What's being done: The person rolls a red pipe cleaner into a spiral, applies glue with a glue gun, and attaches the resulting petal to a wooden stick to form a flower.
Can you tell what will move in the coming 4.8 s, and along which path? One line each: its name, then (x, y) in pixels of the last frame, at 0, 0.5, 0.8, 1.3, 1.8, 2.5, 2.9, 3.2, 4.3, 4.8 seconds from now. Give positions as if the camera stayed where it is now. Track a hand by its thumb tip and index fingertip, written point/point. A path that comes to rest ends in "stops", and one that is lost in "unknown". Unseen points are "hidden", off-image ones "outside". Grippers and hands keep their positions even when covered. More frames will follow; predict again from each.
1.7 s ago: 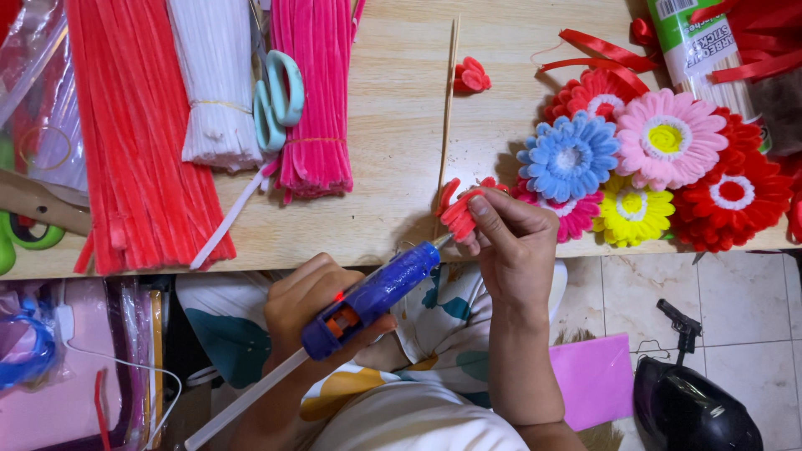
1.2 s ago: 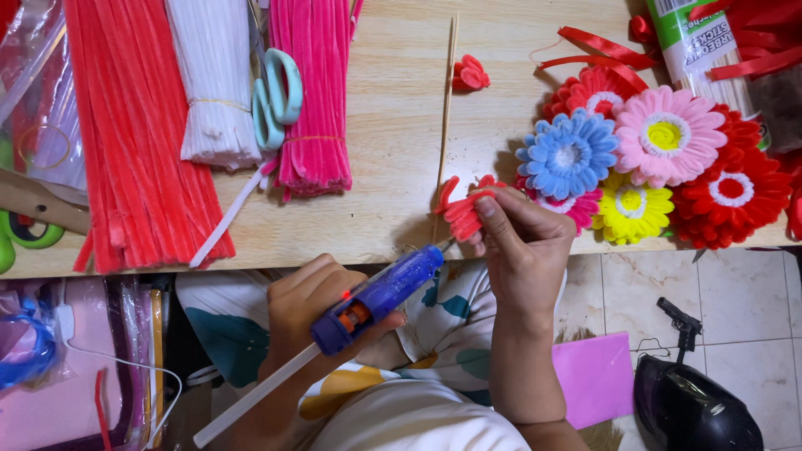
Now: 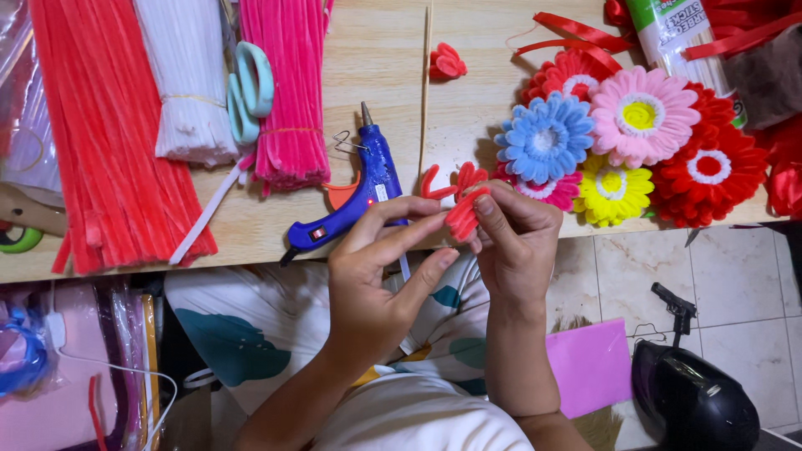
red pipe cleaner petal bud: (465, 215) (459, 217) (458, 221) (450, 216) (474, 196) (521, 200) (450, 234) (429, 243) (432, 256) (424, 234)
left hand: (451, 250)/(449, 214) (426, 241)/(419, 212) (441, 239)/(440, 220) (346, 234)/(344, 251) (223, 276)/(227, 297) (321, 241)/(313, 237) (358, 244)/(340, 237) (333, 229)/(297, 244) (419, 276)/(413, 260) (408, 261)/(399, 248)
right hand: (478, 199)/(469, 191) (473, 203)/(466, 190) (468, 207)/(466, 194) (462, 199)/(462, 195) (487, 184)/(488, 172) (540, 190)/(543, 180) (459, 221)/(464, 211) (438, 233)/(438, 225) (435, 241)/(436, 231) (424, 255)/(423, 243)

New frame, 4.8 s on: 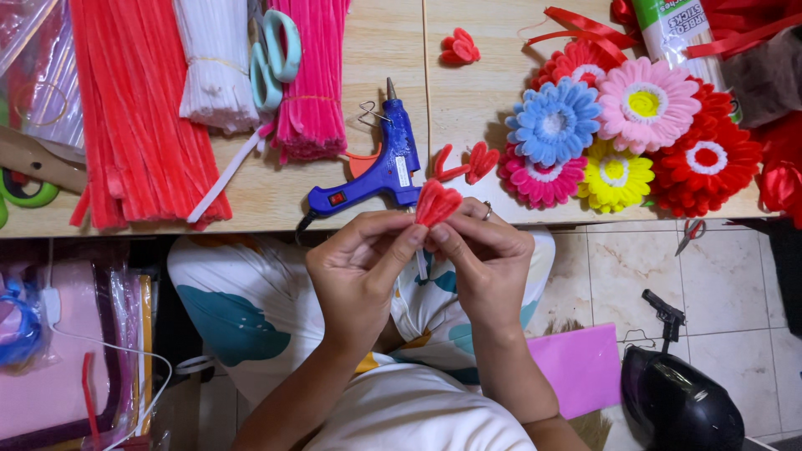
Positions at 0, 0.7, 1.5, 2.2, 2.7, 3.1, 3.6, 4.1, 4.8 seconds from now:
red pipe cleaner petal bud: (436, 204) (435, 207) (458, 248) (470, 284) (458, 271) (474, 279) (461, 272) (454, 335) (446, 311)
left hand: (420, 229)/(412, 217) (426, 228)/(421, 222) (424, 264)/(423, 227) (468, 312)/(478, 298) (448, 286)/(456, 289) (444, 299)/(428, 309) (447, 274)/(449, 271) (435, 331)/(441, 334) (444, 358)/(462, 323)
right hand: (435, 226)/(434, 216) (431, 223)/(417, 219) (451, 261)/(439, 270) (457, 289)/(461, 309) (438, 299)/(422, 279) (444, 293)/(439, 288) (448, 277)/(445, 299) (446, 344)/(431, 339) (444, 312)/(434, 317)

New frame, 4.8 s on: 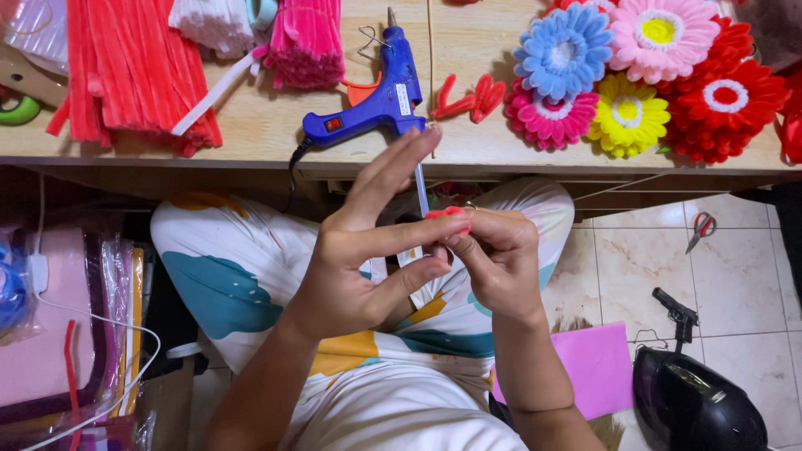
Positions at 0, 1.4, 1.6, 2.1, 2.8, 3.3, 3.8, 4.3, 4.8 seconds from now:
red pipe cleaner petal bud: (447, 222) (438, 204) (438, 210) (450, 240) (452, 204) (445, 204) (432, 217) (425, 228) (422, 239)
left hand: (445, 259)/(465, 219) (447, 220)/(453, 200) (443, 229)/(457, 208) (447, 231)/(465, 233) (446, 221)/(469, 209) (433, 209)/(449, 193) (426, 235)/(443, 231) (421, 249)/(430, 248) (411, 220)/(439, 218)
right hand: (445, 230)/(435, 246) (441, 235)/(425, 247) (443, 233)/(420, 218) (454, 251)/(429, 233) (456, 230)/(432, 225) (444, 230)/(425, 249) (439, 244)/(424, 266) (436, 254)/(424, 277) (432, 256)/(412, 275)

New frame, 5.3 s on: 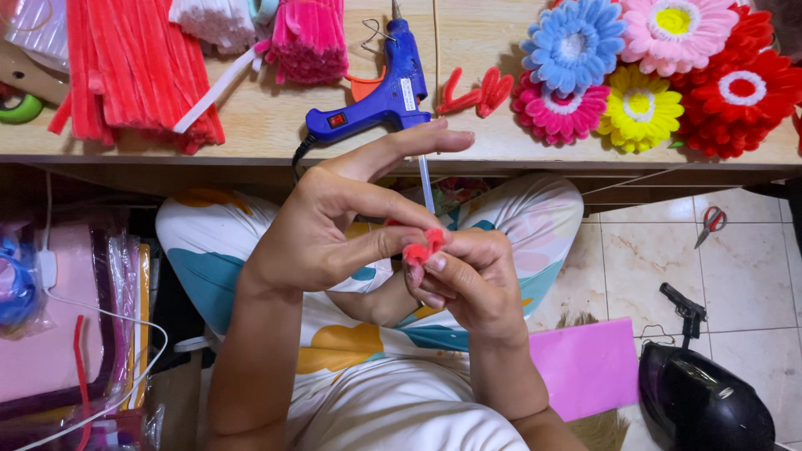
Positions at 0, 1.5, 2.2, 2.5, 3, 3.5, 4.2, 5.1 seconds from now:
red pipe cleaner petal bud: (424, 244) (437, 251) (435, 251) (434, 251) (427, 273) (422, 236) (429, 254) (444, 251)
left hand: (420, 231)/(447, 231) (399, 266)/(420, 252) (405, 248)/(416, 246) (407, 238)/(416, 240) (406, 241)/(404, 251) (399, 241)/(424, 244) (409, 257)/(419, 252) (422, 257)/(423, 251)
right hand: (430, 257)/(414, 277) (442, 267)/(438, 293) (440, 272)/(427, 291) (436, 273)/(424, 289) (434, 283)/(431, 293) (425, 259)/(416, 275) (474, 264)/(473, 234) (469, 258)/(458, 240)

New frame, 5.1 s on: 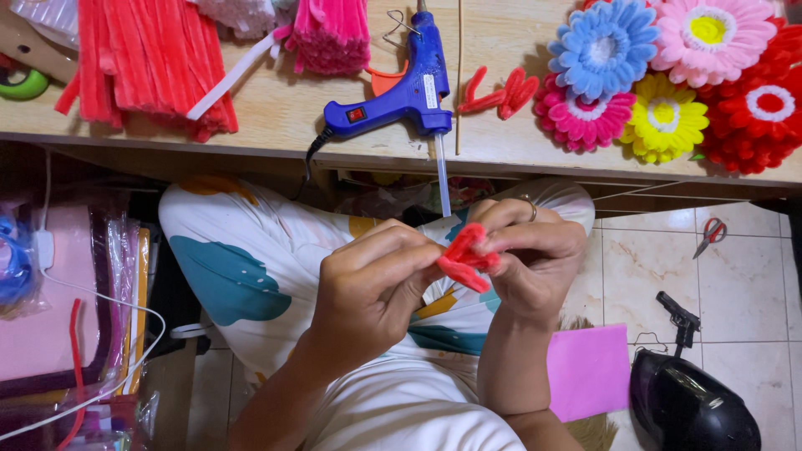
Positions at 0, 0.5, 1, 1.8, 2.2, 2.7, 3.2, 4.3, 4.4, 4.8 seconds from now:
red pipe cleaner petal bud: (466, 258) (468, 258) (478, 269) (469, 249) (455, 229) (453, 232) (435, 222) (447, 273) (454, 265) (452, 257)
left hand: (444, 264)/(445, 257) (444, 271)/(454, 267) (455, 283)/(459, 308) (462, 257)/(459, 226) (452, 237)/(450, 231) (440, 228)/(444, 225) (449, 228)/(455, 238) (446, 230)/(448, 244) (449, 225)/(453, 228) (435, 230)/(439, 247)
right hand: (493, 267)/(480, 247) (471, 249)/(458, 237) (469, 271)/(461, 262) (461, 250)/(436, 265) (478, 234)/(466, 273) (446, 256)/(441, 270) (441, 253)/(420, 259) (454, 283)/(439, 297) (463, 283)/(445, 298) (452, 276)/(446, 300)

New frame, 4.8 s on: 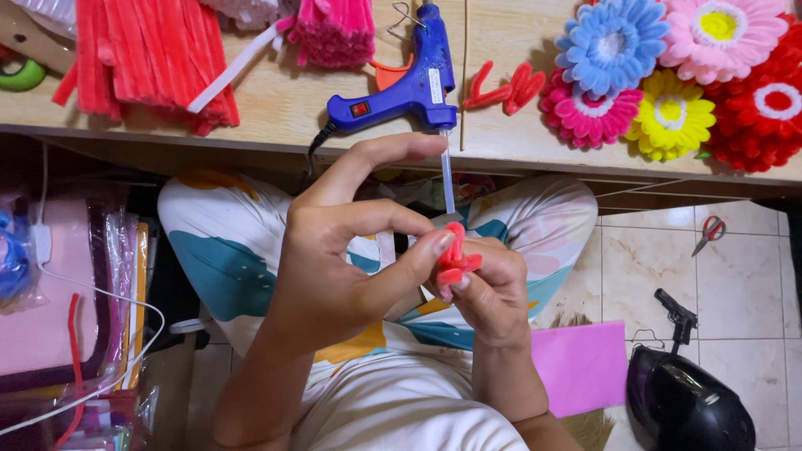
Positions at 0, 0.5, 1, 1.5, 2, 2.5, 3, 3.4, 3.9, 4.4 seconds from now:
red pipe cleaner petal bud: (455, 256) (454, 238) (442, 223) (445, 211) (461, 214) (452, 218) (468, 202) (508, 146) (533, 113) (533, 112)
left hand: (438, 228)/(442, 245) (446, 234)/(453, 240) (454, 228)/(459, 231) (462, 212)/(460, 231) (458, 230)/(462, 206) (457, 221)/(465, 223) (452, 204)/(457, 197) (488, 144)/(496, 136) (535, 141)/(527, 131) (424, 119)/(439, 127)
right hand: (455, 274)/(447, 298) (458, 264)/(450, 289) (451, 258)/(443, 285) (441, 242)/(422, 230) (459, 242)/(455, 270) (448, 252)/(463, 276) (463, 233)/(448, 242) (518, 156)/(486, 171) (519, 165)/(514, 207) (487, 176)/(500, 162)

